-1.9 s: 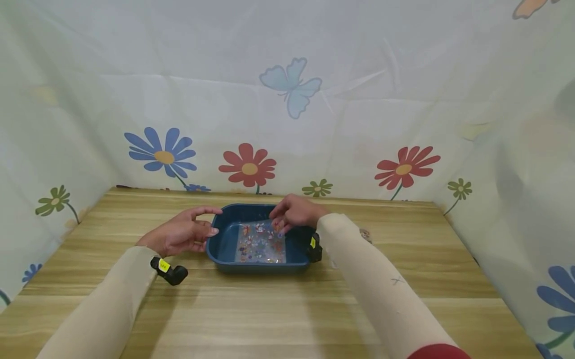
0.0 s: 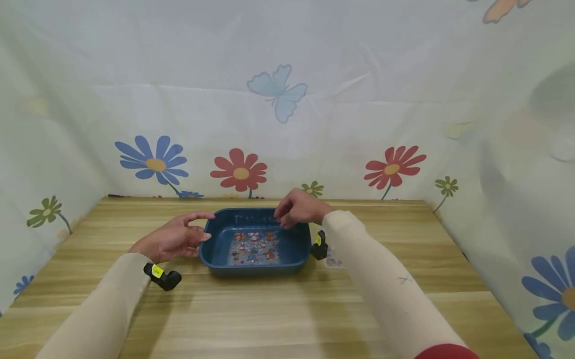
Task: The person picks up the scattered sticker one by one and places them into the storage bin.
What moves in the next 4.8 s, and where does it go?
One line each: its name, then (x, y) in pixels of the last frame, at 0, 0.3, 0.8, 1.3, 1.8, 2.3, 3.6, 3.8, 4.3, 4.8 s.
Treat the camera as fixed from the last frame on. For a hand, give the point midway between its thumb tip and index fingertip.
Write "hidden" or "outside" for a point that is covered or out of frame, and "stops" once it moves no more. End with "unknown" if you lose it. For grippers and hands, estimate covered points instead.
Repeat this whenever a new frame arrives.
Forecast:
right hand: (273, 218) (281, 216) (296, 214) (317, 216) (344, 226) (346, 230) (348, 222) stops

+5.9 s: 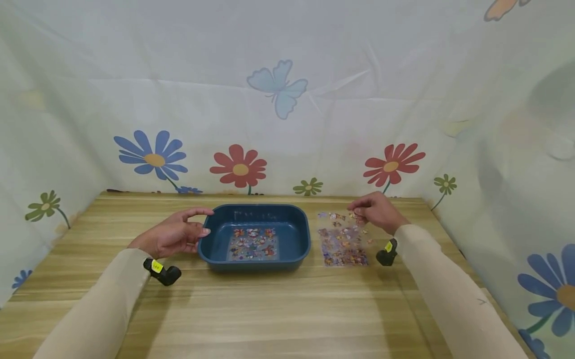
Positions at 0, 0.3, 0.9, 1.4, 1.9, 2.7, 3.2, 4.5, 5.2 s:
clear cartoon sticker sheet: (341, 231) (337, 230) (329, 229) (314, 230) (303, 229) (283, 227) (270, 229) (256, 235) (253, 240)
right hand: (344, 208) (340, 207) (331, 206) (321, 206) (312, 205) (292, 203) (280, 204) (267, 211) (264, 216)

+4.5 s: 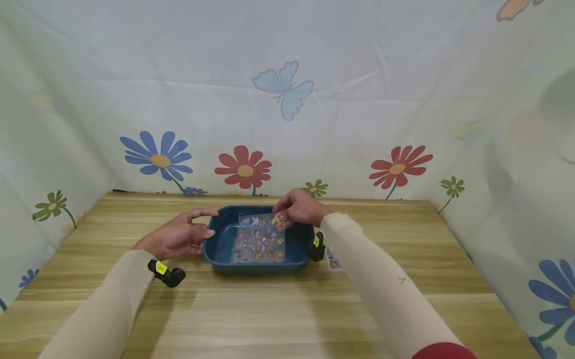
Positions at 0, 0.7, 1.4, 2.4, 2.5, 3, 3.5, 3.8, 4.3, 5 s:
right hand: (271, 212) (269, 218) (269, 221) (276, 218) (276, 218) (280, 213) (291, 210) (298, 209) (311, 210) (330, 213)

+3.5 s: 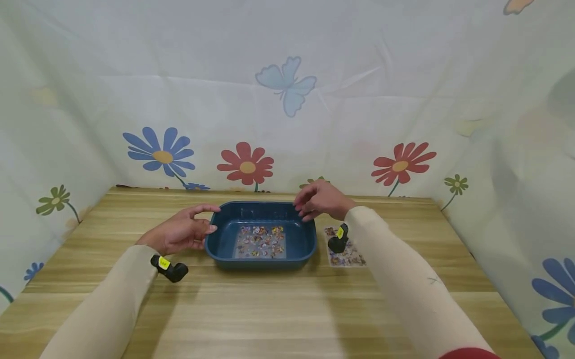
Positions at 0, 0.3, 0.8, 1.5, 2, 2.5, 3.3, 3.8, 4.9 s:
right hand: (293, 206) (300, 205) (313, 206) (332, 210) (343, 217) (349, 224) (350, 227) (351, 228) (354, 220)

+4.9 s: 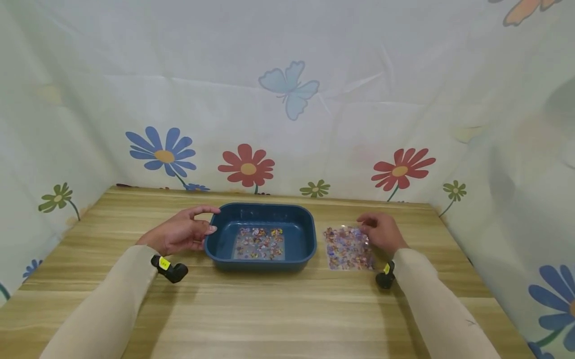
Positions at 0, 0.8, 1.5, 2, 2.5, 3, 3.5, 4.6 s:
clear cartoon sticker sheet: (349, 246) (350, 245) (351, 239) (349, 235) (336, 233) (318, 231) (303, 229) (277, 230)
right hand: (353, 224) (353, 222) (355, 217) (351, 213) (341, 210) (328, 207) (316, 207) (292, 207)

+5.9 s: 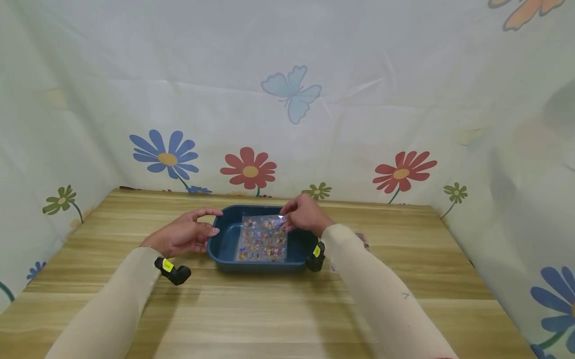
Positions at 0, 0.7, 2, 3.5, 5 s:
right hand: (278, 216) (275, 220) (275, 223) (280, 221) (310, 214)

